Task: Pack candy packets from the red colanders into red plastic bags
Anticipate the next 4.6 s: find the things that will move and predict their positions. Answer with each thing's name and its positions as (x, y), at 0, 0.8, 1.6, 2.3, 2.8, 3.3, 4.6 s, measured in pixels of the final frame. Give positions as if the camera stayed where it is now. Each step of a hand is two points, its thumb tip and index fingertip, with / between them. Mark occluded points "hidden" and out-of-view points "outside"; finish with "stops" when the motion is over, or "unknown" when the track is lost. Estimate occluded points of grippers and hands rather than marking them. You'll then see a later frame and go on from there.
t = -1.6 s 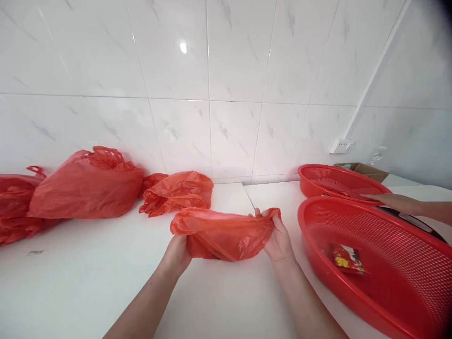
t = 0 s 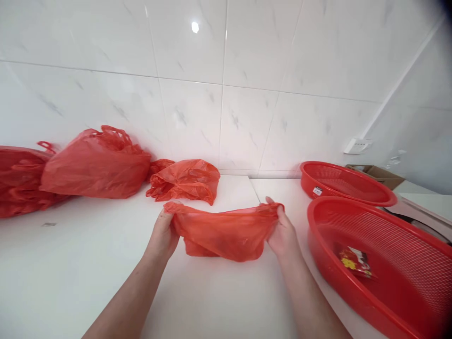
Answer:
red plastic bag: (224, 232) (225, 245) (236, 251) (232, 257) (229, 255) (233, 250) (235, 234)
left hand: (178, 205)/(180, 208) (195, 210)/(191, 213) (226, 239)/(227, 228) (219, 233)/(224, 237) (216, 233)/(218, 236) (219, 237)/(223, 240) (206, 220)/(210, 222)
right hand: (276, 205)/(267, 202) (267, 211)/(250, 214) (251, 210)/(246, 221) (241, 221)/(224, 232) (230, 243)/(222, 225) (240, 233)/(229, 223) (252, 217)/(251, 213)

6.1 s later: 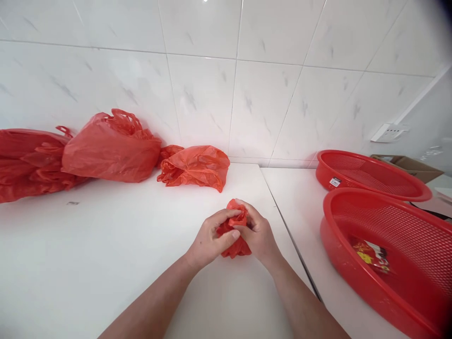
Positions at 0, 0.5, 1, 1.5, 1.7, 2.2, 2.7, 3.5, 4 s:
red plastic bag: (234, 231) (238, 231) (163, 191) (15, 229) stops
red plastic bag: hidden hidden hidden hidden (168, 176) (225, 195) (239, 200) (232, 197) (232, 193)
bundle of red plastic bags: (196, 168) (196, 168) (196, 168) (196, 168) (196, 168) (207, 168) stops
left hand: (238, 230)/(243, 214) (242, 238)/(234, 205) (157, 193)/(145, 189) (154, 195)/(142, 182) (185, 195)/(182, 185) (225, 217)/(231, 205) (228, 223)/(221, 188) (199, 201)/(201, 203) (200, 195)/(193, 184)
right hand: (234, 221)/(233, 203) (245, 212)/(235, 208) (249, 212)/(245, 210) (228, 219)/(224, 222) (220, 219)/(216, 224) (223, 206)/(226, 192) (238, 196)/(233, 201) (253, 193)/(254, 197) (261, 191)/(257, 192)

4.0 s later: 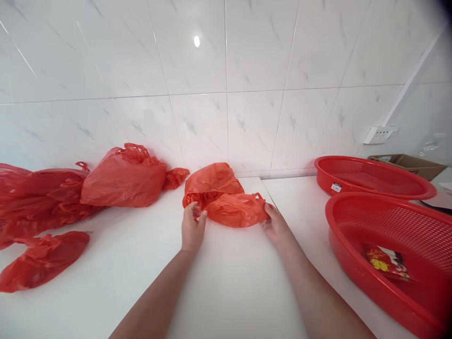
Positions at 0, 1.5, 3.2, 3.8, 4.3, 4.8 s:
red plastic bag: (237, 209) (229, 222) (227, 228) (231, 242) (231, 240) (226, 239)
left hand: (206, 213)/(199, 203) (202, 213)/(203, 216) (242, 241)/(248, 247) (211, 237)/(212, 227) (219, 228)/(223, 220) (198, 220)/(198, 217)
right hand: (264, 204)/(261, 205) (258, 219)/(254, 213) (236, 230)/(236, 237) (245, 224)/(245, 225) (246, 220)/(246, 223) (247, 222)/(246, 222)

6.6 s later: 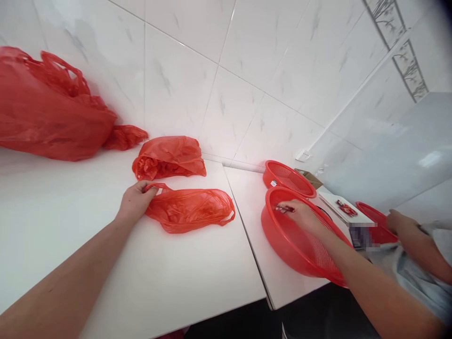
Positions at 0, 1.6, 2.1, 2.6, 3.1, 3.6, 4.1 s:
red and yellow candy packet: (287, 229) (287, 229) (287, 229) (287, 229) (287, 229) (204, 203) (200, 203)
small dark red candy packet: (284, 208) (187, 204) stops
small dark red candy packet: hidden hidden hidden (285, 204) (189, 199) (180, 193) (180, 193)
left hand: (159, 189)/(159, 190) (156, 191)/(155, 196) (156, 191)/(156, 195) (155, 191)/(156, 195) (147, 187)/(157, 190) (153, 185)/(159, 182) (155, 184)/(159, 183)

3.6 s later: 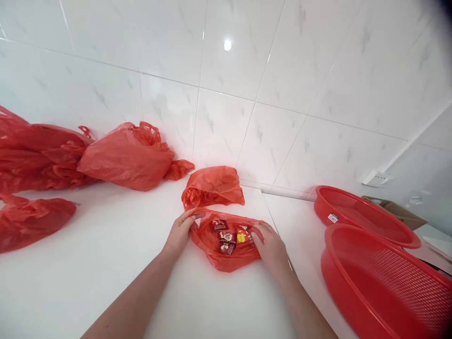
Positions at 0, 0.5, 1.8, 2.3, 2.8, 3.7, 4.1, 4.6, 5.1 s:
red plastic bag: (226, 241) (228, 243) (238, 243) stops
red and yellow candy packet: (244, 235) (243, 235) (231, 233) (239, 230) (241, 229) (238, 237) (233, 239) (239, 238) (239, 236)
left hand: (197, 216)/(203, 213) (199, 215)/(202, 213) (232, 229)/(230, 234) (242, 242)/(238, 240) (238, 239)/(237, 235) (239, 244)/(235, 245) (232, 237)/(230, 239) (240, 247)/(239, 246) (238, 245)/(237, 244)
right hand: (257, 232)/(251, 227) (251, 239)/(243, 230) (236, 243)/(240, 250) (244, 239)/(243, 238) (246, 237)/(243, 234) (246, 237)/(241, 238) (238, 243)/(237, 245) (246, 237)/(251, 245) (249, 236)/(247, 242)

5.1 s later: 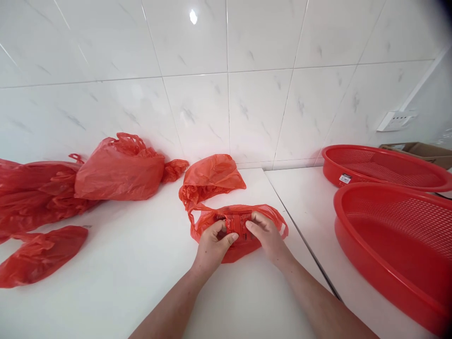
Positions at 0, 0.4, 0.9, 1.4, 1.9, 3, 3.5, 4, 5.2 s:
left hand: (238, 233)/(238, 232) (237, 233)/(238, 232) (238, 237)/(235, 239) (240, 238)/(228, 245) (241, 238)/(231, 247) (232, 229)/(225, 212) (229, 224)/(231, 226) (228, 223)/(231, 224) (235, 228)/(231, 218)
right hand: (246, 222)/(246, 228) (247, 224)/(247, 225) (249, 224)/(251, 227) (249, 225)/(250, 226) (249, 225)/(252, 227) (248, 227)/(244, 218) (240, 229)/(238, 221) (238, 233)/(236, 228) (238, 229)/(238, 231)

